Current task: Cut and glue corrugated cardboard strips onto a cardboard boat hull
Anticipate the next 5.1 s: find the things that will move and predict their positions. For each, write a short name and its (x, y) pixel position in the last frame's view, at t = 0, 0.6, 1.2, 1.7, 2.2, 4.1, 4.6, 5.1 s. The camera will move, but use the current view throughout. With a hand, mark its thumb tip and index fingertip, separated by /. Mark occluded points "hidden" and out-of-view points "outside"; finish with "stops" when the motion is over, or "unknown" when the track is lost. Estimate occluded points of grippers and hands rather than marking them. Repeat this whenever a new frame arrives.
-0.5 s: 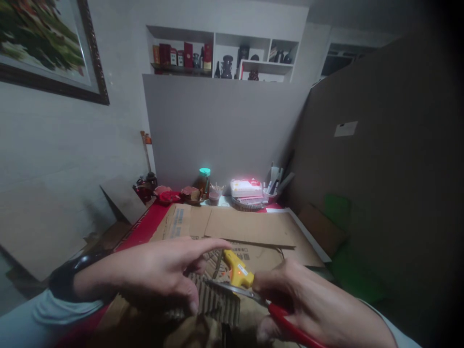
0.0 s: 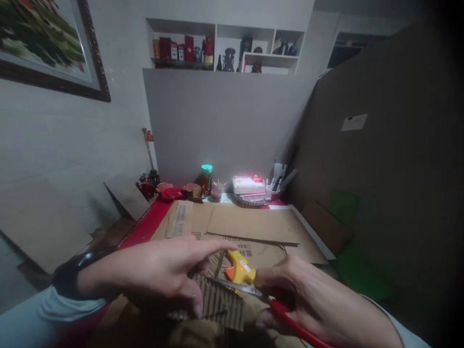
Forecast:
red-handled scissors: (271, 303) (278, 234) (322, 235) (325, 230) (298, 226) hidden (240, 236) (240, 235)
corrugated cardboard deck strip: (205, 300) (194, 264) (288, 248) (300, 237) (272, 243) (217, 213) (218, 218) (219, 217)
curved corrugated cardboard strip: hidden hidden (236, 239) (293, 192) (290, 199) stops
left hand: (210, 312)/(239, 245) (219, 242)/(220, 235) (242, 207)/(238, 214) (272, 193)/(275, 198) (243, 157)/(255, 173) (215, 191)/(216, 177) (222, 200)/(220, 184) (223, 197)/(222, 183)
right hand: (273, 307)/(292, 310) (262, 231)/(270, 248) (302, 230)/(287, 225) (307, 221)/(304, 222) (279, 221)/(277, 223) unknown

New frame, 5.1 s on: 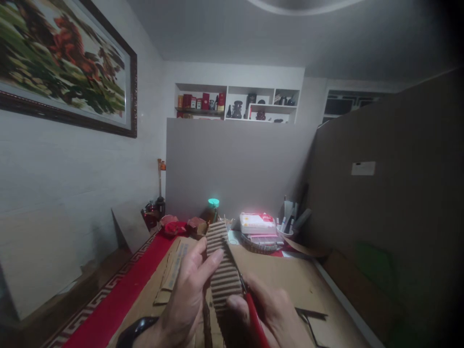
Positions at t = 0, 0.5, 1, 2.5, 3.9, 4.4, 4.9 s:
red-handled scissors: (249, 302) (257, 298) (251, 299) (288, 289) hidden (251, 314) (251, 315)
corrugated cardboard deck strip: (224, 276) (231, 281) (230, 286) (194, 346) (182, 234) (191, 240) (193, 241)
left hand: (229, 250)/(229, 230) (234, 256)/(240, 238) (232, 253)/(243, 243) (233, 312)/(230, 290) (217, 247)/(207, 216) (218, 250)/(212, 225) (218, 249)/(212, 222)
right hand: (229, 299)/(234, 307) (236, 294)/(246, 308) (230, 302)/(241, 309) (257, 294)/(255, 282) unknown

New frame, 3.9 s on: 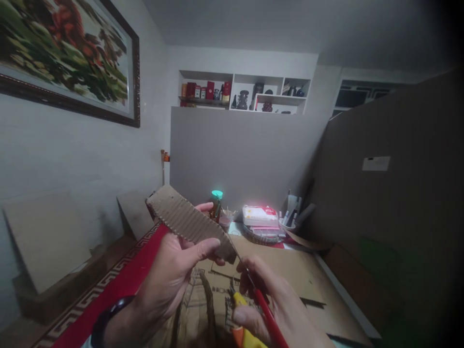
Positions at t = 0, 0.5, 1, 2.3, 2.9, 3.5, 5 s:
red-handled scissors: hidden (256, 299) (256, 300) (257, 295) (257, 294) (259, 295) (257, 284)
corrugated cardboard deck strip: (190, 222) (199, 228) (200, 229) (197, 229) (192, 226) (200, 234) (225, 268)
left hand: (224, 235)/(214, 206) (225, 239)/(219, 215) (225, 238)/(219, 212) (230, 245)/(222, 221) (223, 236)/(219, 226) (228, 246)/(220, 233) (229, 245)/(228, 219)

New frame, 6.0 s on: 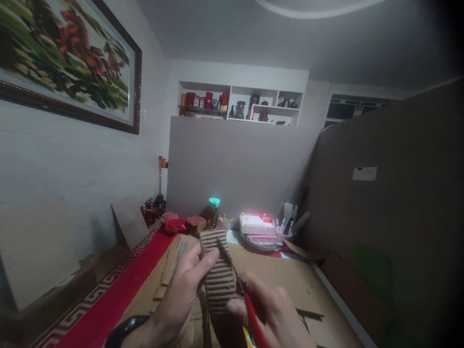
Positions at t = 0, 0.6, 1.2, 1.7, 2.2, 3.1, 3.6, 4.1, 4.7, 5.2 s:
red-handled scissors: (248, 302) (257, 305) (268, 292) (267, 287) (284, 274) (247, 305) (249, 303) (249, 304) (255, 299) (255, 303)
corrugated cardboard deck strip: (220, 280) (227, 288) (218, 310) (221, 347) (237, 261) (187, 245) (185, 244) (184, 244) (182, 238) (183, 239)
left hand: (222, 248)/(228, 236) (234, 264)/(242, 253) (237, 273)/(248, 256) (237, 305)/(245, 311) (245, 278)/(249, 264) (215, 244)/(209, 218) (216, 244)/(214, 223) (216, 249)/(216, 226) (219, 247)/(218, 236) (224, 253)/(223, 251)
right hand: (228, 303)/(239, 311) (234, 308)/(251, 317) (247, 286)/(269, 304) (242, 303)/(249, 288) (257, 261)/(261, 259) (221, 317)/(234, 302) (227, 308)/(237, 297) (230, 307)/(242, 304) (235, 304)/(263, 319) (235, 314)/(263, 317)

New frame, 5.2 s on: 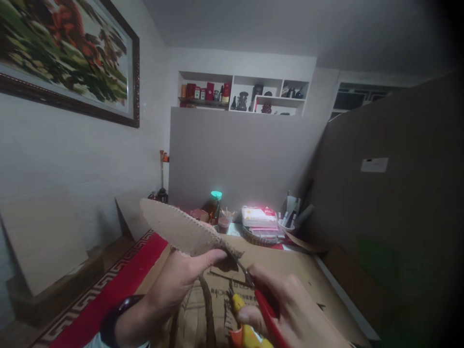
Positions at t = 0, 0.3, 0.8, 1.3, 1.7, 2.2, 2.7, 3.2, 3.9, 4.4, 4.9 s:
red-handled scissors: (259, 294) (261, 296) (260, 298) (263, 293) (264, 293) (263, 291) (291, 278) (308, 309) stops
corrugated cardboard deck strip: (186, 230) (190, 233) (195, 242) (200, 239) (205, 242) (204, 242) (219, 260) (195, 339) (196, 343) (194, 343) outside
cardboard boat hull: (195, 312) (195, 312) (195, 312) (195, 312) (195, 312) (195, 312) (195, 312) (195, 312) (205, 316) (208, 331) (206, 339)
left hand: (227, 245)/(226, 242) (229, 246)/(228, 242) (238, 258)/(238, 248) (226, 245)/(229, 251) (230, 247)/(233, 253) (231, 253)/(234, 263) (236, 268)/(236, 262) outside/(214, 317) (205, 323)/(205, 309) (199, 320)/(194, 304) (198, 325)/(197, 293)
right hand: (238, 304)/(266, 307) (243, 295)/(273, 314) (237, 298)/(255, 306) (241, 302)/(260, 306) (242, 288)/(261, 305) (236, 289)/(259, 306) (287, 276)/(291, 280) (273, 310)/(263, 289) (218, 345)/outside (212, 271)/(210, 262) (209, 273)/(210, 268)

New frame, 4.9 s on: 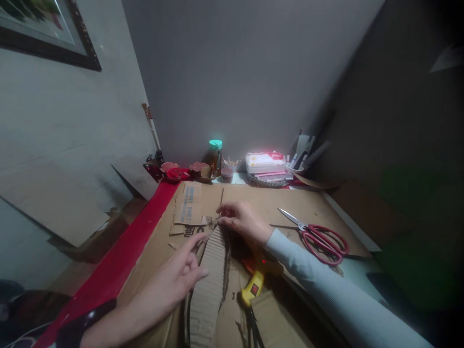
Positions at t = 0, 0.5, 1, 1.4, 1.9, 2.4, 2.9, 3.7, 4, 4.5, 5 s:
corrugated cardboard deck strip: (210, 282) (211, 281) (224, 282) (231, 257) (225, 240) (228, 236) (237, 240) (261, 268) (255, 270) (272, 287) (262, 291)
cardboard boat hull: (220, 282) (220, 285) (236, 293) (247, 261) (241, 241) (249, 237) (267, 240) (316, 277) (307, 281) (343, 303) (330, 313)
left hand: (210, 263)/(206, 237) (213, 267)/(207, 240) (239, 252)/(232, 228) (236, 224)/(229, 211) (226, 209)/(219, 196) (235, 221)/(226, 201) (247, 233)/(230, 204) (270, 275)/(258, 230) (256, 240)/(252, 222) (269, 275)/(258, 235) (268, 240)/(269, 228)
right hand: (216, 219)/(217, 215) (218, 228)/(218, 222) (233, 218)/(227, 210) (242, 239)/(239, 215) (232, 270)/(232, 219) (232, 264)/(234, 220) (254, 227)/(250, 212) (280, 211)/(271, 201) (277, 213)/(270, 203) (284, 221)/(272, 218) (275, 230)/(260, 211)

